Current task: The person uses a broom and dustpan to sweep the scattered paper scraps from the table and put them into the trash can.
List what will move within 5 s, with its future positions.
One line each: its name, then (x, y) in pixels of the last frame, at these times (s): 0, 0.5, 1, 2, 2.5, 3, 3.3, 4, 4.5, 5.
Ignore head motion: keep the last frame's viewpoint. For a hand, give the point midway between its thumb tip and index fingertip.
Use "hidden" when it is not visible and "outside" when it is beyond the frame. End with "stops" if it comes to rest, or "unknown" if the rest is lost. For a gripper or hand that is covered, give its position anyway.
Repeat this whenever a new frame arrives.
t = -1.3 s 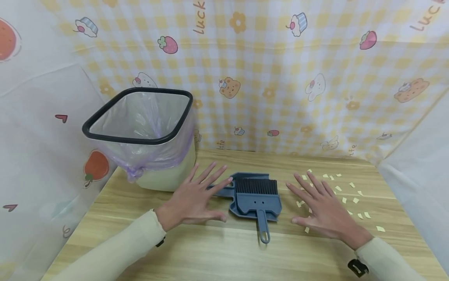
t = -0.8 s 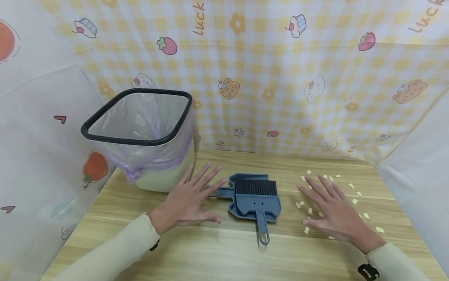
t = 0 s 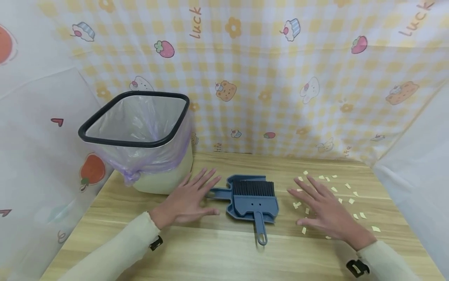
blue hand brush with black bristles: (255, 202) (255, 202) (255, 202) (255, 202) (255, 201) (253, 187) (266, 178) (292, 186) (291, 190) (293, 191)
left hand: (218, 194) (222, 193) (225, 195) stops
right hand: (290, 207) (264, 214) (256, 217) (253, 217) (253, 215) (263, 198) (270, 189) (291, 175) (286, 181) (289, 181)

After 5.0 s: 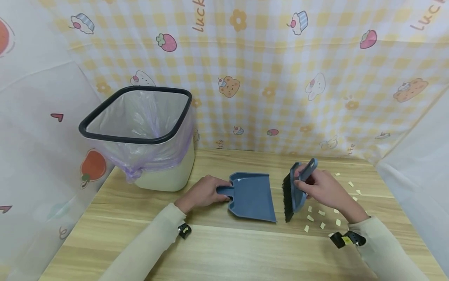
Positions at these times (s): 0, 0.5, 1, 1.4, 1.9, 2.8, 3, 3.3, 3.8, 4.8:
blue hand brush with black bristles: (296, 190) (298, 189) (317, 193) (323, 200) (309, 195) (301, 185) (301, 189) (307, 196) (308, 201) (306, 183)
bunch of pale yellow paper scraps: (314, 215) (314, 215) (314, 215) (314, 215) (303, 207) (298, 202) (297, 201) (296, 202) (296, 202) (294, 198)
right hand: (293, 179) (296, 177) (315, 180) (319, 189) (304, 183) (293, 182) (293, 189) (300, 192) (303, 194) (301, 178)

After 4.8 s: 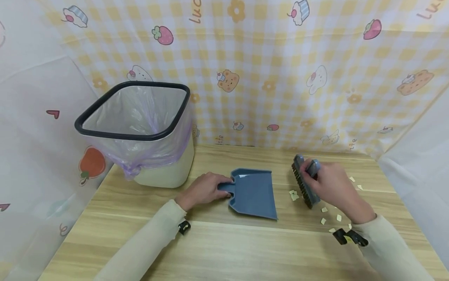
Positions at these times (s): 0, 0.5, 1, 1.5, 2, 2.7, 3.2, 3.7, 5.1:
blue hand brush with black bristles: (307, 180) (306, 180) (308, 188) (300, 190) (289, 189) (269, 188) (296, 188) (337, 196) (329, 201)
bunch of pale yellow paper scraps: (295, 195) (293, 195) (294, 195) (292, 195) (281, 194) (252, 196) stops
right hand: (302, 174) (301, 172) (300, 177) (290, 178) (280, 178) (268, 175) (296, 174) (337, 181) (325, 188)

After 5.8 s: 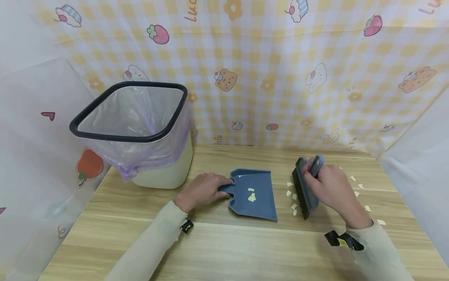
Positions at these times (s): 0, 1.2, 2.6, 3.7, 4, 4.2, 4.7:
blue hand brush with black bristles: (307, 186) (312, 198) (299, 189) (269, 186) (277, 184) (289, 185) (296, 191)
right hand: (304, 172) (309, 187) (296, 178) (269, 172) (279, 169) (292, 169) (298, 173)

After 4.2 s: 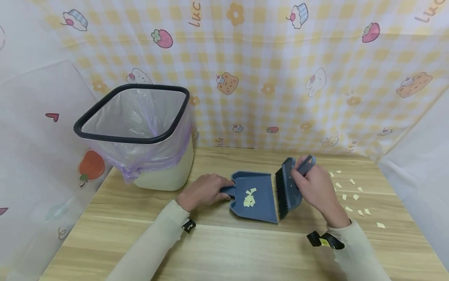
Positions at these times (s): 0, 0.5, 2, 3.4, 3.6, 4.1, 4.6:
blue dustpan: (251, 196) (251, 198) (252, 186) (204, 121) (183, 114) (128, 106) (109, 100)
blue hand brush with black bristles: (289, 187) (296, 193) (292, 194) stops
bunch of pale yellow paper scraps: (250, 199) (250, 199) (250, 190) (204, 127) (183, 119) (133, 111) (112, 109)
left hand: (230, 191) (229, 192) (225, 183) (170, 123) (147, 117) (93, 113) (68, 115)

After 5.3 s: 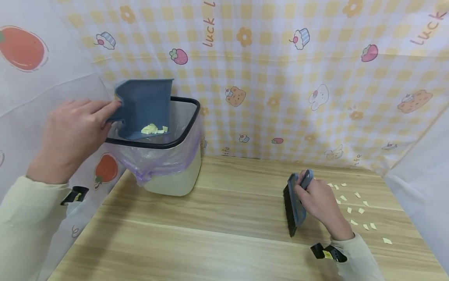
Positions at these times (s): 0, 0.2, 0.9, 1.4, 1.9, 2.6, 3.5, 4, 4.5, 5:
blue dustpan: (142, 108) (144, 108) (131, 98) (154, 109) (194, 125) (241, 163) (254, 199) (252, 203) stops
bunch of pale yellow paper scraps: (153, 130) (162, 131) hidden hidden hidden hidden hidden hidden hidden hidden
left hand: (109, 112) (110, 106) (94, 106) (119, 119) (157, 132) (209, 163) (230, 194) (230, 197) stops

